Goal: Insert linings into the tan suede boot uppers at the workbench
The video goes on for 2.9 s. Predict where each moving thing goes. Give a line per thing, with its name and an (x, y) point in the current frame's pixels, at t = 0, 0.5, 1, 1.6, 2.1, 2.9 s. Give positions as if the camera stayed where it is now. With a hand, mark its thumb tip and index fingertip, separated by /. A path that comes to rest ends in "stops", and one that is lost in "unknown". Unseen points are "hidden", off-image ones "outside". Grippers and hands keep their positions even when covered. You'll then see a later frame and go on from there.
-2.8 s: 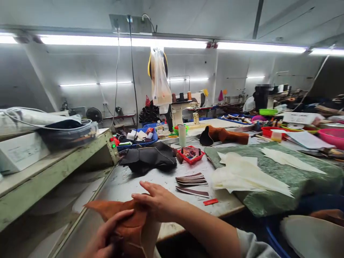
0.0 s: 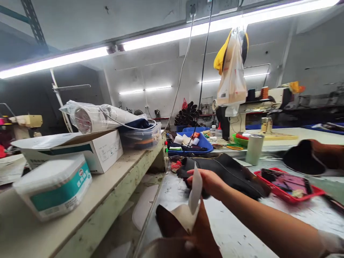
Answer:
white curved lining insert: (196, 188) outside outside outside outside outside
right hand: (190, 174)/(186, 175) outside outside outside outside outside

